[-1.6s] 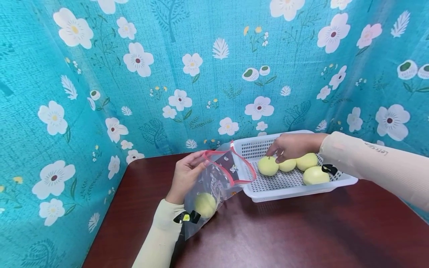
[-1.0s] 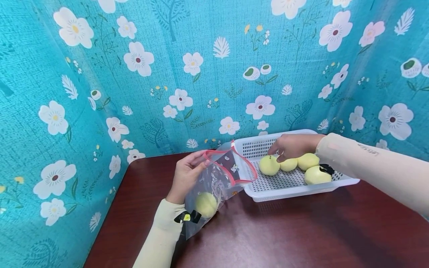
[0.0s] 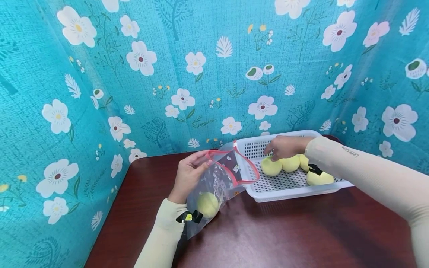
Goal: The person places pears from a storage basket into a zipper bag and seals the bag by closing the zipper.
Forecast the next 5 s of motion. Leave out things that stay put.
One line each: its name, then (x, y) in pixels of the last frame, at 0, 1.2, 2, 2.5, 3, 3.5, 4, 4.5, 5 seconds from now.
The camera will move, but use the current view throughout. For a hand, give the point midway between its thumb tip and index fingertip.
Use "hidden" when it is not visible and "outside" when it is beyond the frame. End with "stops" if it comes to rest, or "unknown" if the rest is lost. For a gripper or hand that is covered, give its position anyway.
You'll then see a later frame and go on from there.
yellow-green pear: (271, 166) (271, 166) (271, 166) (271, 167) (272, 168) (274, 167) (276, 165) (277, 162) (277, 158)
right hand: (271, 159) (270, 166) (271, 169) (273, 169) (274, 170) (277, 170) (278, 167) (279, 164) (278, 159)

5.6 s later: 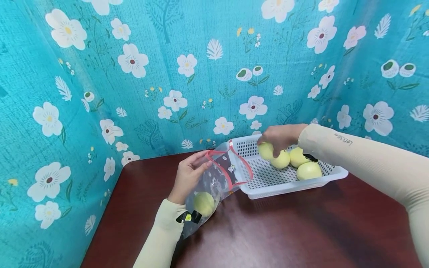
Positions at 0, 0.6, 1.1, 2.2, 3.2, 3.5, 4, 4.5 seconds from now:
yellow-green pear: (267, 150) (266, 147) (260, 147) (245, 152) (237, 167) (235, 171) (231, 170) (224, 174)
right hand: (270, 152) (269, 149) (264, 149) (250, 156) (241, 171) (238, 173) (233, 172) (227, 178)

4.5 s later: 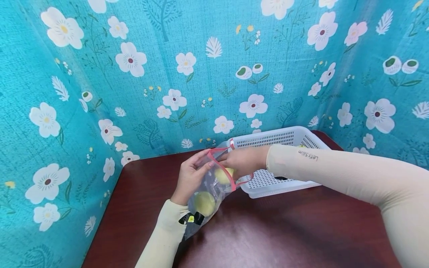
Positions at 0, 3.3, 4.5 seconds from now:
yellow-green pear: (224, 173) hidden (204, 189)

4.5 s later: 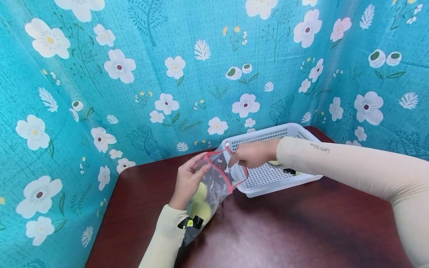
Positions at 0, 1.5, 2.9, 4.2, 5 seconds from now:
right hand: (238, 167) (265, 146) (268, 145) (272, 152) (275, 157)

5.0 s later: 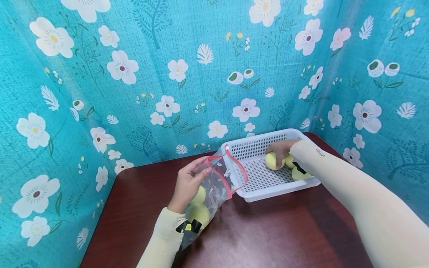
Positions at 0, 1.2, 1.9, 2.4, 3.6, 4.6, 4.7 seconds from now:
yellow-green pear: (275, 160) (275, 157) (275, 157) (272, 157) (266, 154) (258, 149) (256, 149)
right hand: (274, 162) (275, 157) (276, 158) (273, 159) (271, 156) (262, 152) (260, 152)

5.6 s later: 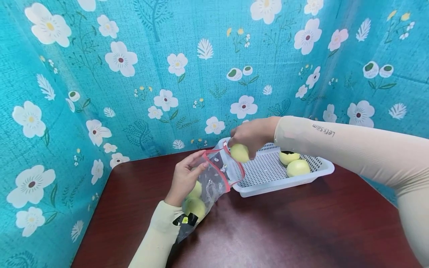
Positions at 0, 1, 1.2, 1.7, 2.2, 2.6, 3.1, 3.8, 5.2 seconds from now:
yellow-green pear: (240, 153) (230, 166) (229, 168) (220, 170) (217, 170) (213, 170) (210, 170) (206, 172) hidden
right hand: (245, 156) (234, 170) (233, 171) (224, 172) (219, 170) (217, 168) (217, 169) (215, 172) unknown

